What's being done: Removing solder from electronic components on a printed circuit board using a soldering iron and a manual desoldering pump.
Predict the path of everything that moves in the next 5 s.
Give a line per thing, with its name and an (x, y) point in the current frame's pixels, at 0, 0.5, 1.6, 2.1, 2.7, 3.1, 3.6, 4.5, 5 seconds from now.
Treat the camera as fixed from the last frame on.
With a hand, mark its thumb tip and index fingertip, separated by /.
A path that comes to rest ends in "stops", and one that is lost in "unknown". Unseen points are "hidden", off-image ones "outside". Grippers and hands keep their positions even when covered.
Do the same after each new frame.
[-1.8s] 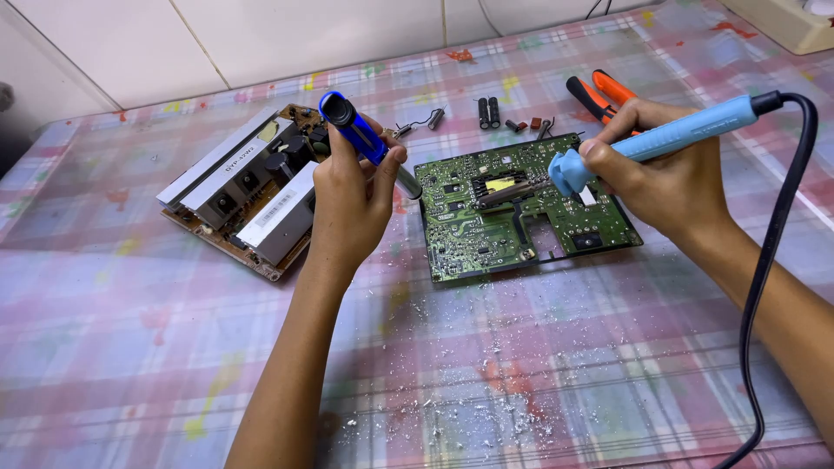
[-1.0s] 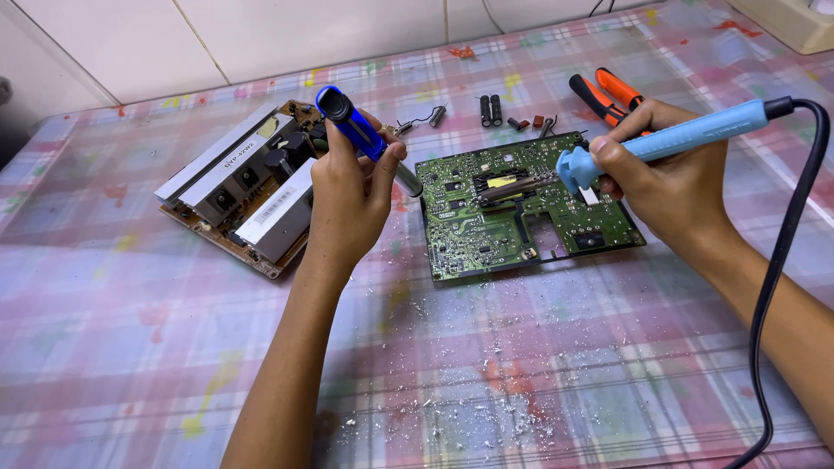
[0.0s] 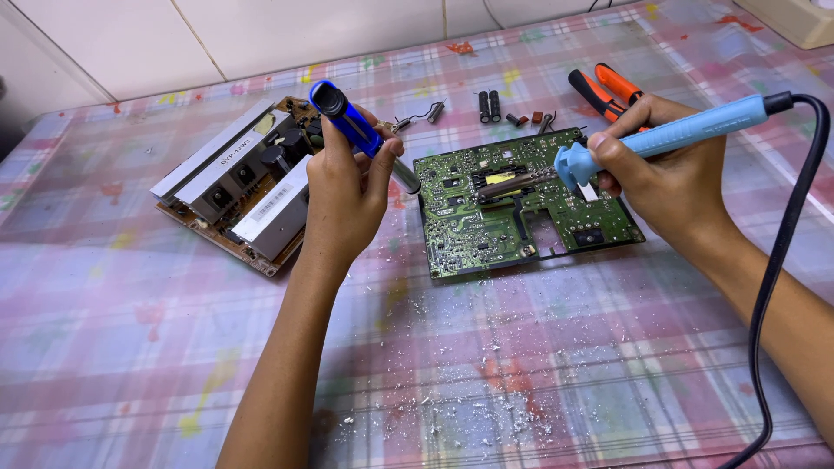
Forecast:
blue and silver desoldering pump: (369, 141) (370, 141) (314, 130) (365, 172) (410, 143) (420, 152) (412, 153) stops
left hand: (394, 139)/(372, 125) (395, 140)/(373, 123) (293, 124)/(308, 175) (374, 174)/(349, 183) (421, 148)/(417, 99) (447, 157)/(413, 137) (435, 156)/(407, 128) (438, 156)/(410, 131) (431, 152)/(400, 129)
right hand: (592, 132)/(608, 151) (585, 136)/(603, 157) (584, 150)/(595, 150) (593, 150)/(601, 147) (597, 164)/(598, 148) (597, 161)/(596, 146) (595, 141)/(608, 143) (591, 156)/(605, 162) (588, 164)/(601, 165)

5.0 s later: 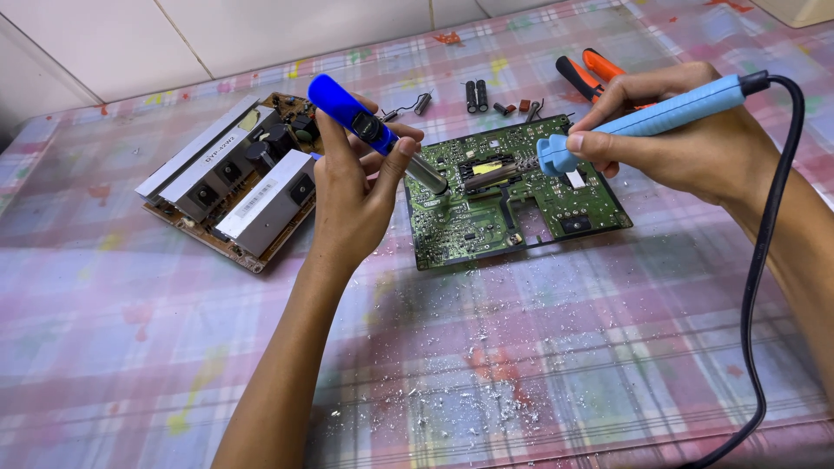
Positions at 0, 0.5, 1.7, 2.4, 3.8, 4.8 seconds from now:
light blue soldering iron: (620, 128) (620, 139) (623, 123) (622, 119) (609, 145) (589, 156)
right hand: (567, 146)/(581, 146) (567, 158)/(577, 154) (574, 125)/(588, 131) (576, 140)/(576, 124) (566, 132)/(573, 145) (544, 144)/(554, 149)

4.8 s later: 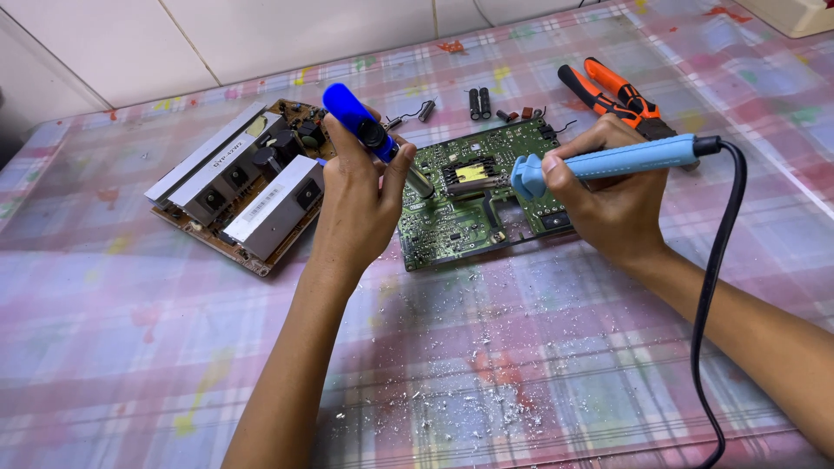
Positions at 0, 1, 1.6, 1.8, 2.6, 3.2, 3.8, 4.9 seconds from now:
light blue soldering iron: (589, 165) (593, 143) stops
right hand: (545, 154)/(555, 158) (566, 128)/(575, 139) (569, 130)/(575, 141) (569, 134)/(574, 141) (569, 131)/(576, 140) (567, 135)/(575, 142) (574, 134)/(580, 141) (579, 137)/(585, 147)

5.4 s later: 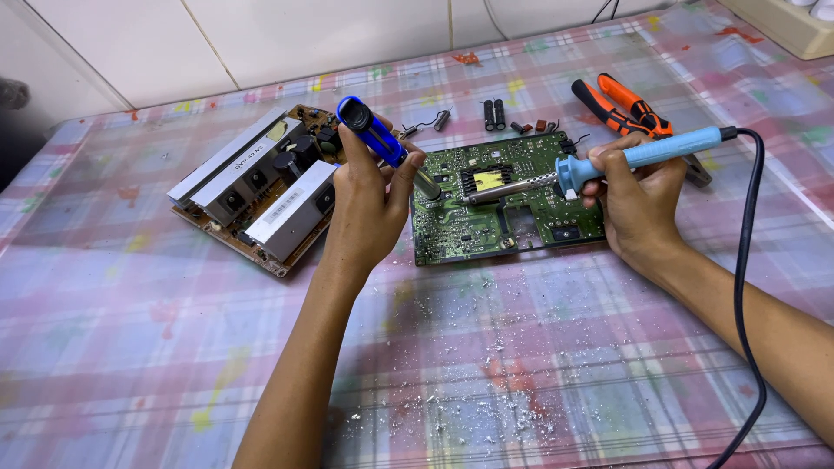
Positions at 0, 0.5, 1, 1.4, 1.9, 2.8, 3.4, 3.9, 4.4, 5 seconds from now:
light blue soldering iron: (610, 162) (610, 162) (595, 209) (573, 245) (554, 270) (573, 249) (576, 246) (552, 263) (609, 171) (615, 160)
blue and silver desoldering pump: (392, 151) (390, 151) (384, 150) (379, 148) (361, 146) (326, 176) (317, 168) (362, 138) (392, 146) (396, 148)
left hand: (416, 154)/(388, 131) (414, 154)/(384, 133) (408, 152)/(375, 130) (402, 149)/(371, 131) (377, 135)/(352, 127) (251, 111)/(322, 171) (291, 158)/(268, 159) (384, 133)/(334, 110) (418, 143)/(380, 131) (419, 147)/(384, 134)
right hand: (596, 153)/(603, 165) (593, 154)/(603, 167) (554, 196)/(567, 205) (537, 232)/(545, 235) (529, 255)/(537, 259) (540, 250)/(541, 242) (553, 249)/(553, 246) (543, 278)/(529, 267) (568, 165)/(577, 168) (599, 143)/(609, 159)

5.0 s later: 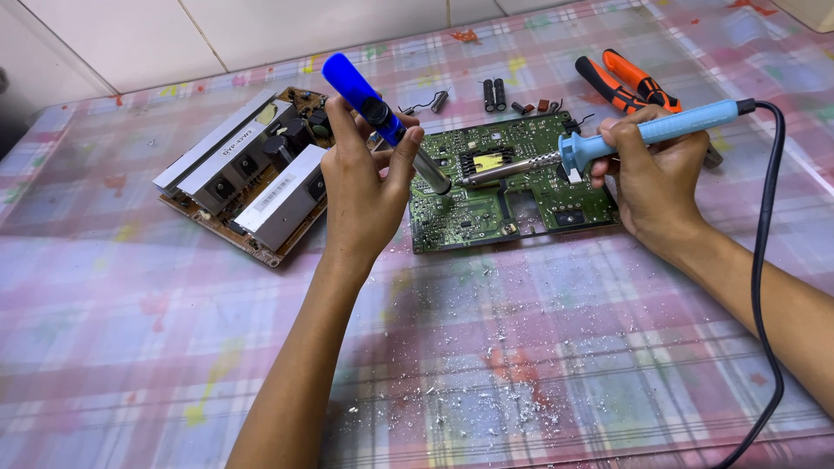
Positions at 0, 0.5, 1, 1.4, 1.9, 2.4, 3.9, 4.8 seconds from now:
blue and silver desoldering pump: (391, 128) (390, 128) (390, 128) (389, 128) (384, 128) (375, 127) stops
left hand: (416, 126)/(378, 112) (416, 126)/(378, 112) (416, 126)/(378, 110) (416, 126)/(376, 111) (410, 125)/(369, 118) (398, 121)/(354, 106) stops

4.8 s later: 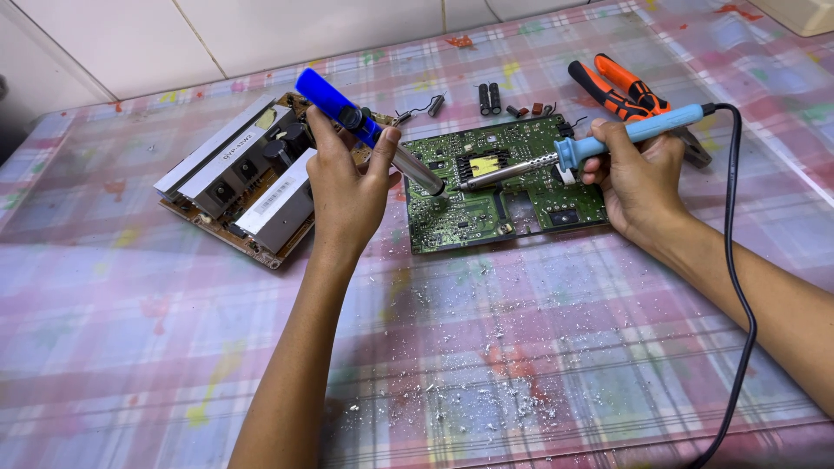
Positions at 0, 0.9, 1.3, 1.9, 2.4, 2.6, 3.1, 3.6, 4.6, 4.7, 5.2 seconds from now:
light blue soldering iron: (605, 142) (607, 143) (622, 145) (567, 257) (580, 242) (593, 226) (599, 196) (598, 200) (530, 96) (515, 90) (455, 73)
blue and silver desoldering pump: (370, 132) (371, 132) (371, 133) (368, 131) (376, 132) (422, 138) (385, 128) (391, 132) (376, 131) (374, 130) (367, 133)
left hand: (393, 126)/(351, 115) (393, 125)/(349, 113) (393, 125)/(347, 108) (392, 124)/(349, 115) (401, 126)/(361, 119) (451, 147)/(413, 122) (412, 131)/(376, 120) (418, 135)/(383, 119) (400, 128)/(358, 111) (399, 127)/(357, 115) (387, 125)/(343, 107)
right hand: (594, 122)/(595, 137) (597, 123)/(614, 136) (590, 126)/(603, 148) (530, 235)/(551, 243) (544, 219)/(562, 231) (553, 201)/(570, 217) (563, 173)/(578, 193) (561, 177)/(575, 196) (490, 100)/(509, 110) (474, 115)/(494, 114) (430, 132)/(436, 106)

